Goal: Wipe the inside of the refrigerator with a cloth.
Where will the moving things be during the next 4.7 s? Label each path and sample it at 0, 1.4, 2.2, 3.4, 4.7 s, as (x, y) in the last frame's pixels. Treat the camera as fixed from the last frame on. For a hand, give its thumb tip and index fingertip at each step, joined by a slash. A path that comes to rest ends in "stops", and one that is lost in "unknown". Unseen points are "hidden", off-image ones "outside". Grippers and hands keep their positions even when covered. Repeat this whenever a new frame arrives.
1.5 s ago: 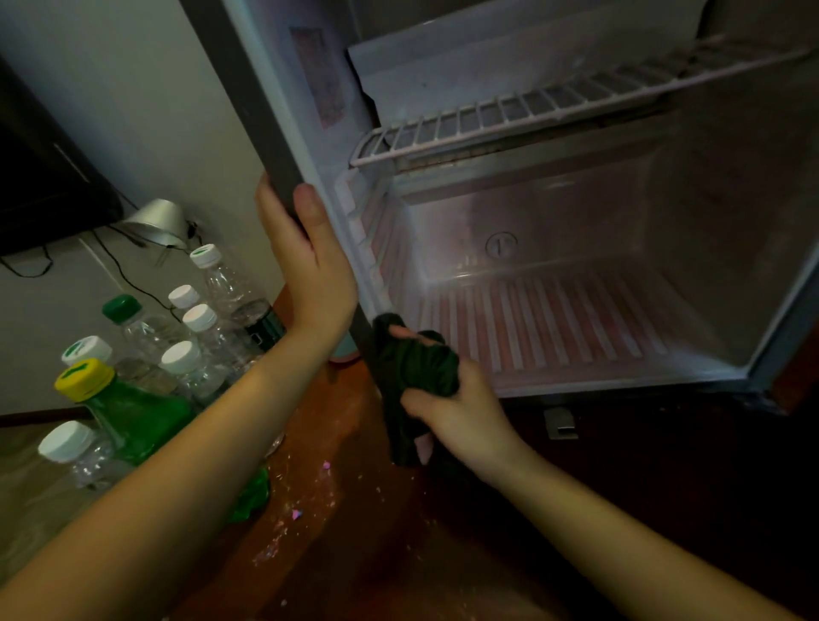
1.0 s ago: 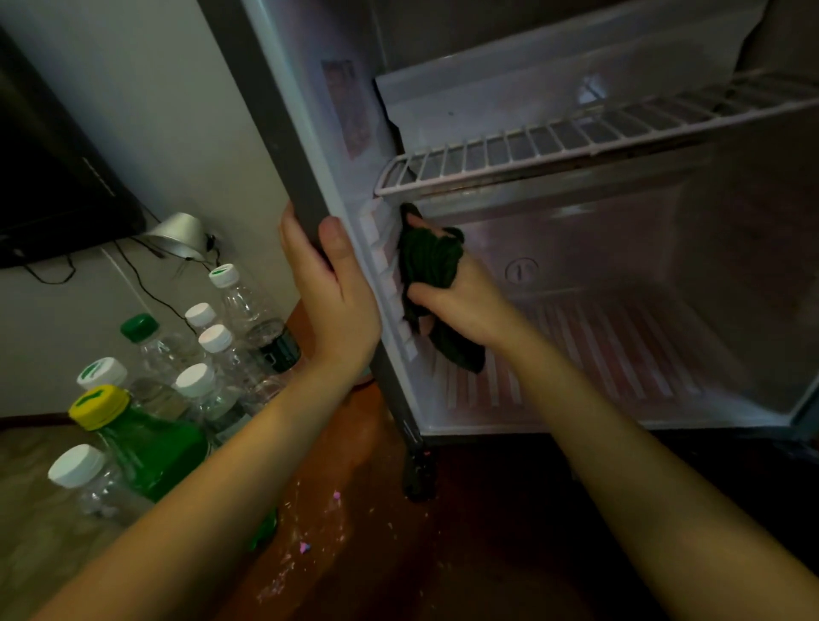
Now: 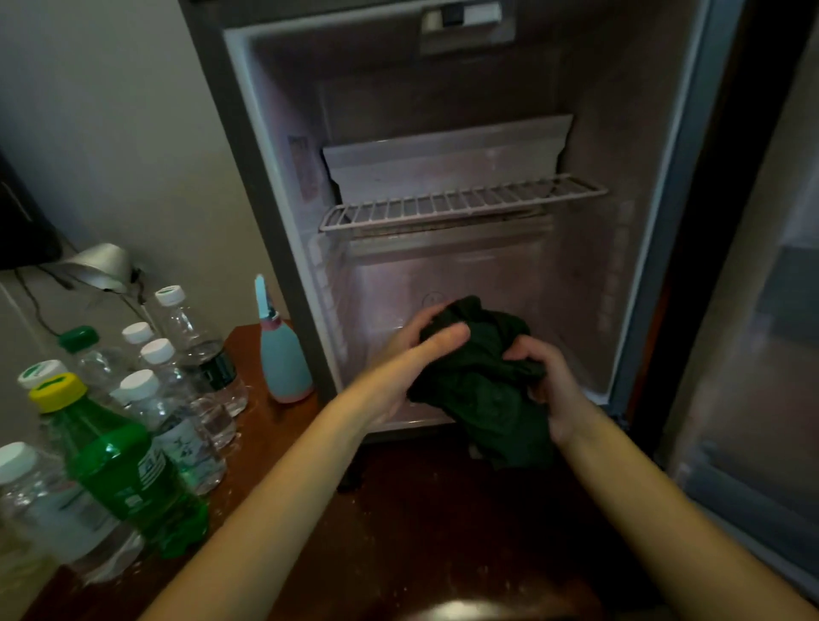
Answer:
dark green cloth: (484, 382) (556, 285) (597, 288) (578, 285) (599, 292)
left hand: (476, 331)/(463, 303) (571, 238)/(566, 225) (623, 272)/(621, 247) (596, 280)/(601, 247) (607, 290)/(619, 255)
right hand: (506, 375)/(469, 358) (550, 347)/(558, 325) (527, 361)/(539, 348) (532, 364)/(536, 339) (530, 363)/(535, 337)

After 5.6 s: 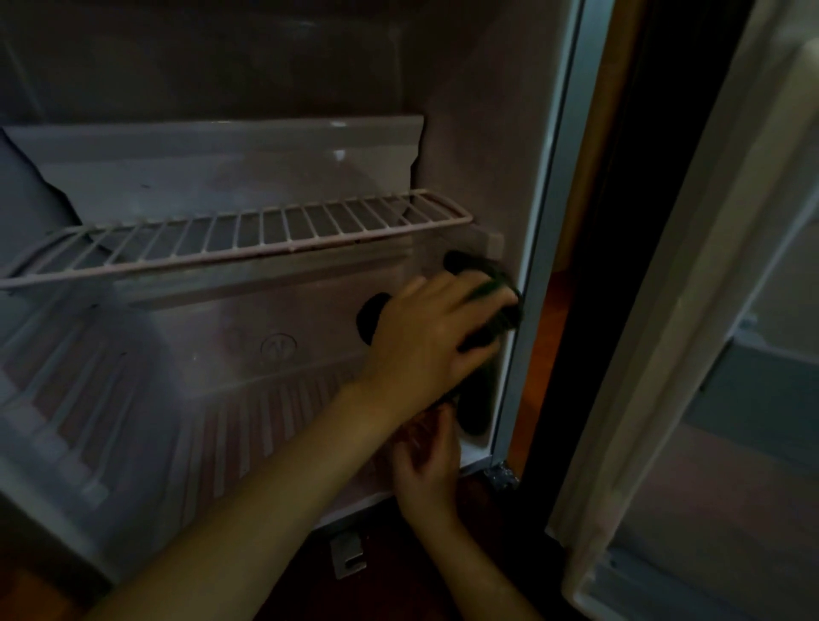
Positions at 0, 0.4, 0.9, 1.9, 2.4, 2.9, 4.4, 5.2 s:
dark green cloth: (479, 335) (387, 365) (426, 357) (440, 358) (455, 341) (365, 387) (414, 391) (430, 399)
left hand: (492, 323)/(503, 280) (386, 303)/(382, 274) (439, 303)/(433, 278) (460, 312)/(456, 303) (473, 326)/(475, 321) (353, 315)/(348, 301) (432, 320)/(402, 282) (446, 324)/(444, 293)
right hand: (400, 433)/(405, 395) (410, 427)/(428, 388) (442, 413)/(447, 384) (440, 411)/(445, 385) (440, 424)/(450, 396) (432, 457)/(424, 443) (443, 413)/(445, 390) (441, 419)/(446, 396)

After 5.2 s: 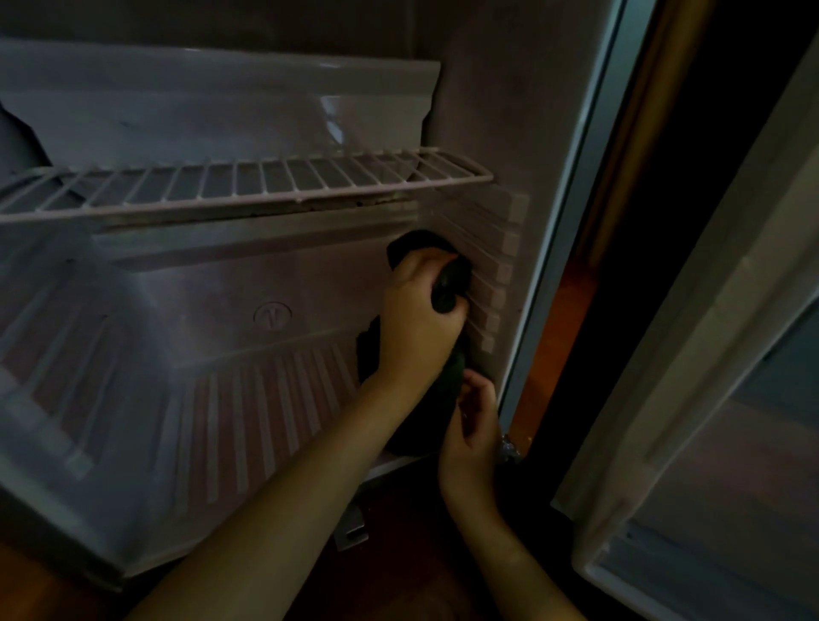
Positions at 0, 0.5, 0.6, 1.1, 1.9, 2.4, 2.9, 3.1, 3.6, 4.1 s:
dark green cloth: (435, 371) (389, 351) (385, 350) (400, 360) (424, 381) (436, 375) (439, 375) (429, 384) (418, 373) (431, 374)
left hand: (454, 294)/(453, 262) (462, 284)/(441, 246) (458, 278)/(440, 242) (504, 345)/(503, 309) (455, 292)/(449, 257) (456, 307)/(466, 278) (470, 322)/(459, 264) (448, 315)/(453, 259) (436, 294)/(445, 256) (443, 300)/(456, 285)
right hand: (446, 392)/(452, 368) (449, 397)/(457, 372) (448, 394)/(458, 374) (428, 400)/(454, 376) (442, 410)/(453, 381) (441, 412)/(458, 380) (441, 414)/(453, 382) (442, 412)/(453, 381) (444, 404)/(455, 381) (444, 404)/(457, 375)

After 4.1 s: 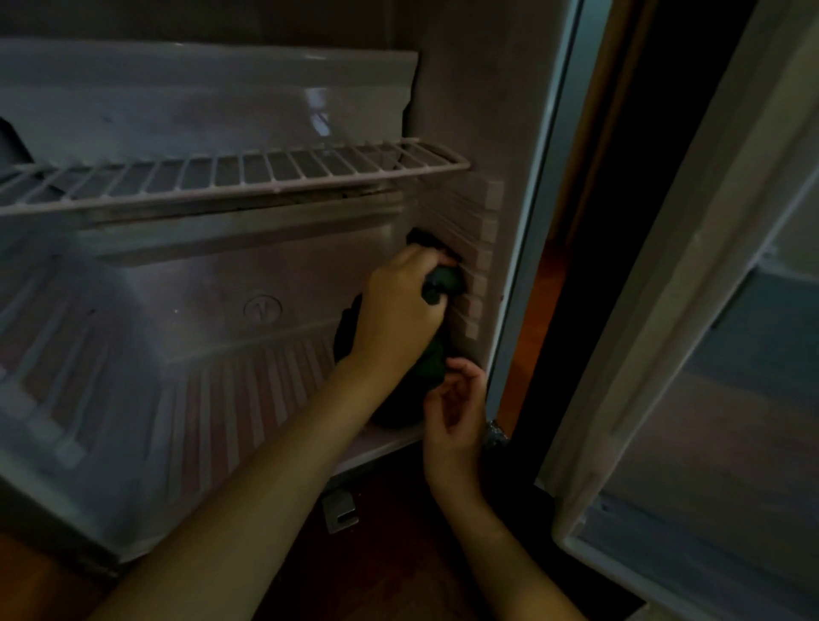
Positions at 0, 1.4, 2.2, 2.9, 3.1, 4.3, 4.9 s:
dark green cloth: (417, 361) (398, 379) (399, 368) (408, 374) (364, 364) (392, 362) (363, 352)
left hand: (428, 288)/(440, 273) (412, 321)/(432, 305) (414, 299)/(421, 261) (424, 302)/(430, 268) (444, 330)/(463, 294) (405, 281)/(416, 258) (451, 344)/(472, 301)
right hand: (430, 390)/(443, 362) (442, 410)/(452, 385) (429, 411)/(443, 386) stops

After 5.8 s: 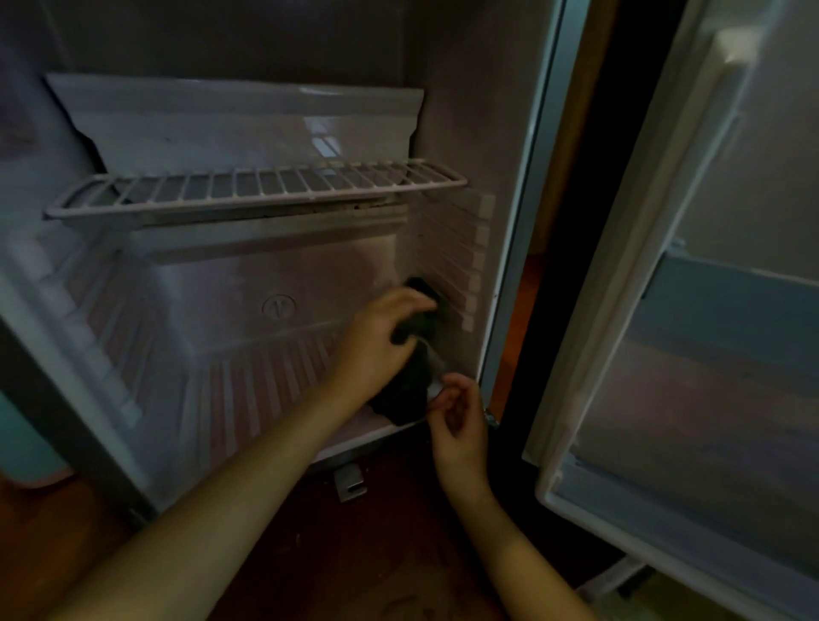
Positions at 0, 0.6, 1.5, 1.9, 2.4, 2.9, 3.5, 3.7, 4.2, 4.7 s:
dark green cloth: (407, 369) (411, 371) (417, 371) (417, 374) (407, 347) (396, 352) (420, 341) (422, 351) (440, 366) (421, 341)
left hand: (407, 331)/(430, 300) (416, 307)/(432, 287) (421, 305)/(424, 291) (428, 311)/(440, 295) (380, 269)/(368, 253) (463, 323)/(459, 283) (403, 281)/(397, 263) (408, 295)/(413, 299) (435, 356)/(445, 346) (495, 317)/(503, 255)
right hand: (429, 405)/(437, 381) (430, 404)/(437, 378) (429, 401)/(445, 368) (429, 401)/(445, 369) (431, 403)/(441, 374) (423, 398)/(447, 370) (425, 398)/(432, 381) (425, 401)/(431, 381) (439, 419)/(445, 390) (423, 426)/(453, 385)

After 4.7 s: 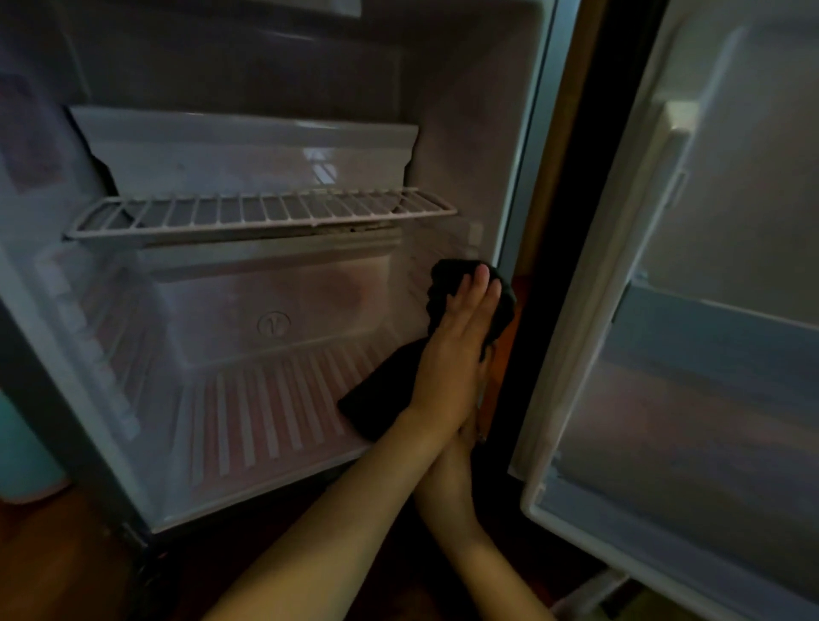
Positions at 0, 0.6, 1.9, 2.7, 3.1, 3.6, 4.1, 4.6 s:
dark green cloth: (412, 359) (368, 429) (217, 178) (202, 239) (179, 269) (160, 254) (203, 265) (239, 236)
left hand: (482, 336)/(490, 278) (318, 333)/(337, 324) (54, 252)/outside (65, 274)/outside (47, 270)/outside (63, 270)/outside (46, 271)/outside (54, 279)/outside
right hand: (413, 441)/(443, 401) (404, 448)/(390, 399) (239, 199)/(171, 61) (105, 201)/(114, 170) (86, 238)/(78, 190) (64, 211)/(101, 191) (149, 207)/(112, 167) (135, 199)/(178, 171)

